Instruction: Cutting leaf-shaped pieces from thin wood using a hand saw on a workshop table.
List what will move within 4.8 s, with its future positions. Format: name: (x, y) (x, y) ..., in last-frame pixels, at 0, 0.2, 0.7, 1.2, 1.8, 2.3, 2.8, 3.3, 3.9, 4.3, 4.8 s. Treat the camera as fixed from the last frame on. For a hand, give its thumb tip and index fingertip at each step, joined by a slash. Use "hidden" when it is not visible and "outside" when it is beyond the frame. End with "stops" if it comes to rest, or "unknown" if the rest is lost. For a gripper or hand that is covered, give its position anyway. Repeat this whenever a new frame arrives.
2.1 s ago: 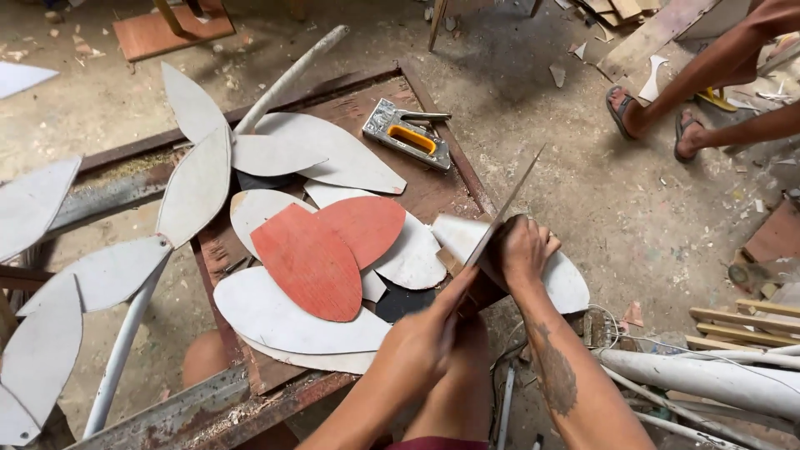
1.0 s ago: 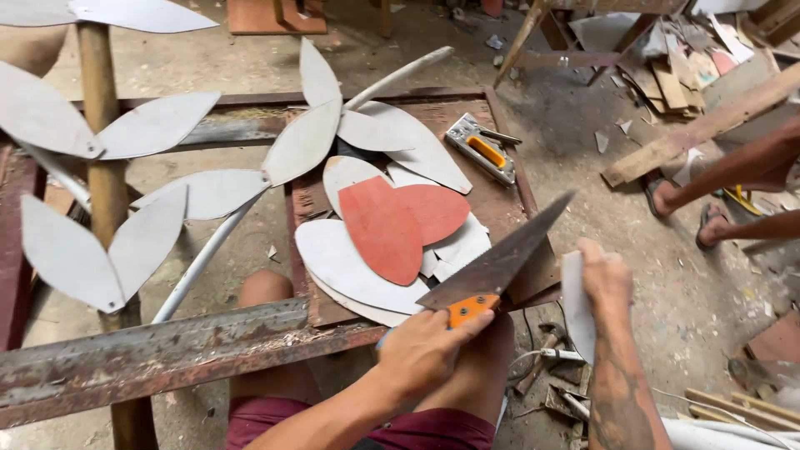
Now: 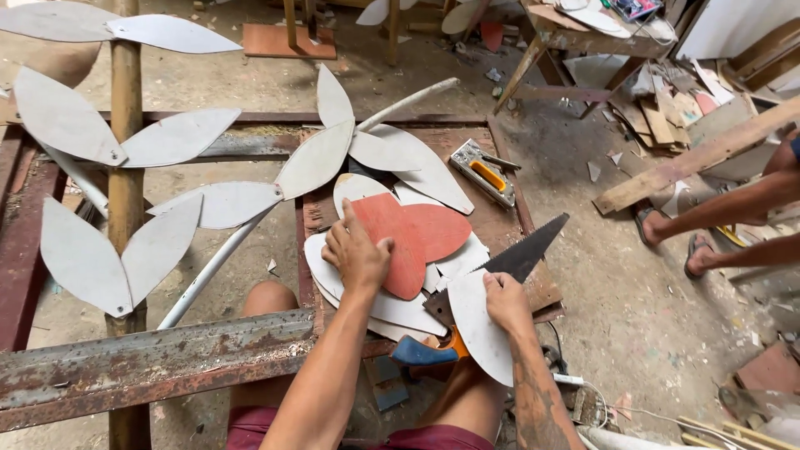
white wooden leaf with flat-cut end: (481, 325) (484, 326) (449, 287) hidden hidden hidden hidden hidden hidden hidden hidden
red wooden leaf with wide flat-cut end: (395, 247) (394, 236) (440, 353) (440, 361) (434, 364) (423, 362) (404, 407) (406, 397) (379, 423) (406, 367) (425, 384)
left hand: (389, 242)/(344, 202) (381, 216)/(359, 192) (425, 322)/(417, 287) (427, 329)/(419, 284) (433, 327)/(428, 282) (410, 355)/(437, 306) (384, 396)/(427, 353) (374, 386)/(415, 341) (365, 399)/(398, 358) (394, 343)/(387, 300) (405, 354)/(403, 308)
right hand: (483, 275)/(482, 280) (498, 273)/(493, 278) (492, 303)/(474, 286) (497, 317)/(474, 302) (454, 293)/(453, 291) (462, 327)/(460, 326) (440, 391)/(448, 393) (444, 368)/(436, 357) (414, 384)/(422, 395) (427, 357)/(446, 311) (453, 360)/(459, 332)

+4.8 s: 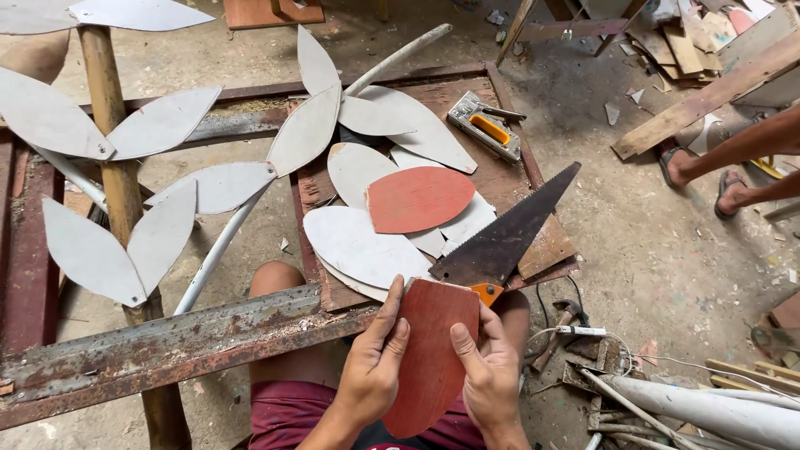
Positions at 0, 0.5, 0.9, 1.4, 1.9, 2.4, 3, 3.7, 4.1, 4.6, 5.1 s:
hand saw with orange and blue handle: (490, 252) (490, 252) (490, 252) (491, 259) (512, 254) (520, 270) (518, 268) (524, 263) (518, 268) (516, 270) (537, 252)
white wooden leaf with flat-cut end: hidden (418, 302) (413, 317) (368, 262) stops
red wooden leaf with wide flat-cut end: (431, 354) (438, 355) (466, 340) (570, 304) (567, 275) (602, 277) (597, 281) stops
left hand: (407, 327)/(402, 281) (407, 323)/(423, 298) (384, 300)/(400, 297) (467, 340)/(454, 303) (464, 323)/(463, 284) (469, 351)/(473, 306) (466, 353)/(475, 307) (470, 343)/(477, 304) (469, 349)/(480, 307) (464, 353)/(472, 310) (492, 322)/(522, 268)
right hand: (459, 328)/(464, 299) (490, 326)/(485, 314) (521, 325)/(516, 310) (586, 255)/(584, 255) (571, 237)/(571, 242) (565, 237)/(566, 241) (564, 240)/(562, 239) (563, 240)/(564, 241) (564, 238)/(564, 239) (562, 242)/(564, 242) (556, 228)/(565, 246)

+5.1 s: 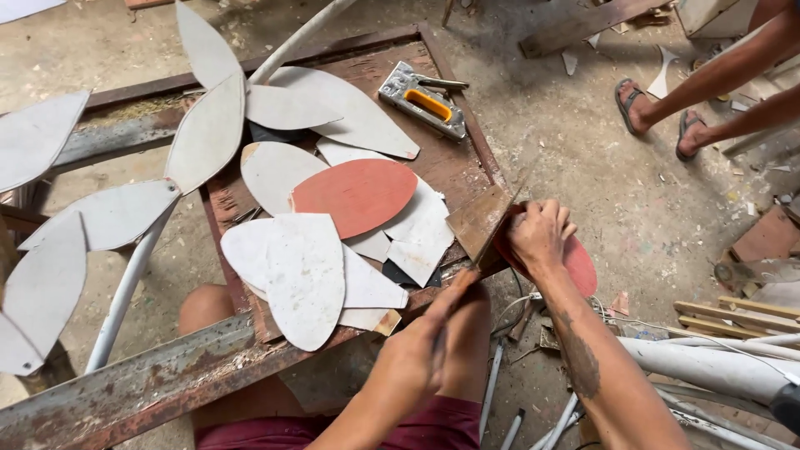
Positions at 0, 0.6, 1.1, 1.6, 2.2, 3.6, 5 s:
hand saw with orange and blue handle: (480, 256) (453, 290) (479, 169) (438, 231) (424, 243) stops
white wooden leaf with flat-cut end: (306, 279) (306, 279) (306, 279) (306, 279) (306, 279) (306, 279) (345, 315)
red wooden leaf with wide flat-cut end: (565, 260) (563, 261) (559, 254) (553, 309) (479, 352) (288, 405) (215, 389)
left hand: (441, 339)/(466, 276) (392, 397)/(423, 332) (454, 247)/(448, 183) (421, 302)/(436, 280) (372, 364)/(359, 382) (262, 416)/(262, 372) (175, 397)/(127, 346)
right hand: (514, 205)/(525, 221) (523, 221)/(523, 219) (520, 218)/(521, 214) (539, 253)/(560, 268) (510, 296)/(504, 301) (369, 360)/(362, 365) (378, 311)/(385, 333)

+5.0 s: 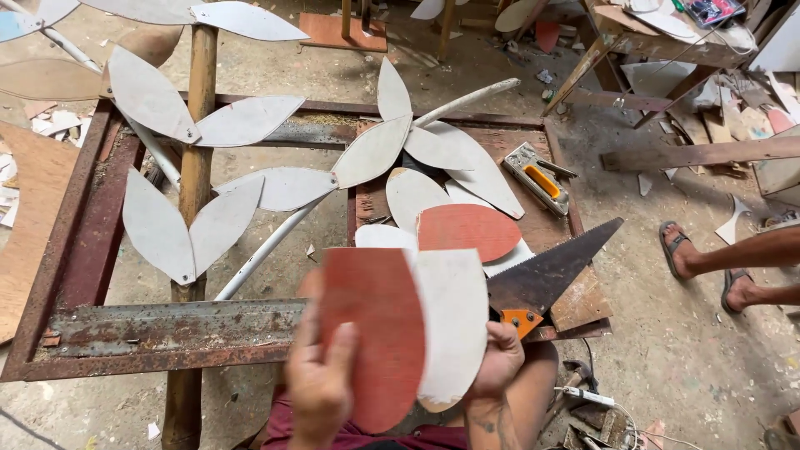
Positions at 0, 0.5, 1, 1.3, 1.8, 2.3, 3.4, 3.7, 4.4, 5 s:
white wooden leaf with flat-cut end: (452, 323) (493, 302) hidden hidden hidden hidden (460, 378) (454, 376) (463, 390) (464, 396)
red wooden leaf with wide flat-cut end: (372, 335) (447, 349) (454, 340) (443, 340) (453, 346) (485, 364) (524, 394) (515, 393) (524, 410) (526, 410)
red oval wooden leaf: (469, 231) (469, 231) (469, 231) (469, 231) (469, 231) (469, 231) (482, 230) (466, 224) (500, 244) (500, 244)
long off-white wooden leaf: (411, 196) (411, 196) (411, 196) (411, 196) (411, 196) (411, 196) (411, 196) (411, 196) (425, 204) (433, 151)
left hand: (349, 328)/(319, 280) (425, 331)/(418, 299) (420, 350)/(414, 306) (399, 342)/(393, 312) (410, 366)/(406, 319) (444, 373)/(449, 337) (439, 223)/(433, 210) (423, 212)/(424, 213) (423, 207)/(387, 173) (407, 98)/(408, 99)
right hand: (491, 325)/(495, 345) (501, 355)/(501, 312) (529, 321)/(529, 302) (506, 330)/(513, 313) (516, 335)/(520, 317) (535, 354)/(546, 344) (590, 399)/(601, 387) (578, 395)/(587, 386) (583, 415)/(595, 408) (585, 415)/(598, 408)

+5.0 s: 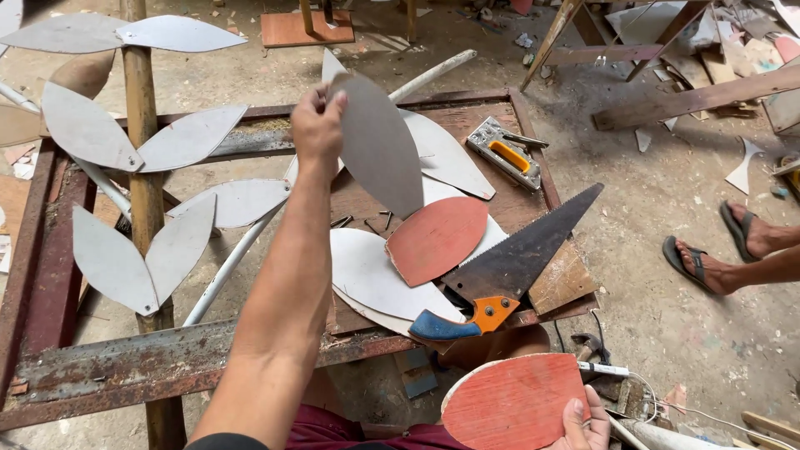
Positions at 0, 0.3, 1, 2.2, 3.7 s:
white wooden leaf with flat-cut end: (452, 391) hidden hidden hidden (418, 352)
red wooden leaf with wide flat-cut end: (515, 401) (482, 376) (487, 360) (416, 326) (366, 321)
long off-white wooden leaf: (378, 144) (357, 146) (431, 334) (372, 270) (309, 233)
left hand: (339, 92)/(343, 92) (326, 75)/(314, 23) (354, 336)/(334, 316) (361, 347)/(354, 312) (318, 332)/(314, 307)
right hand: (575, 401)/(590, 391) (550, 366)/(558, 351) (524, 347)/(536, 329) (503, 327)/(498, 301) (429, 304)/(439, 313)

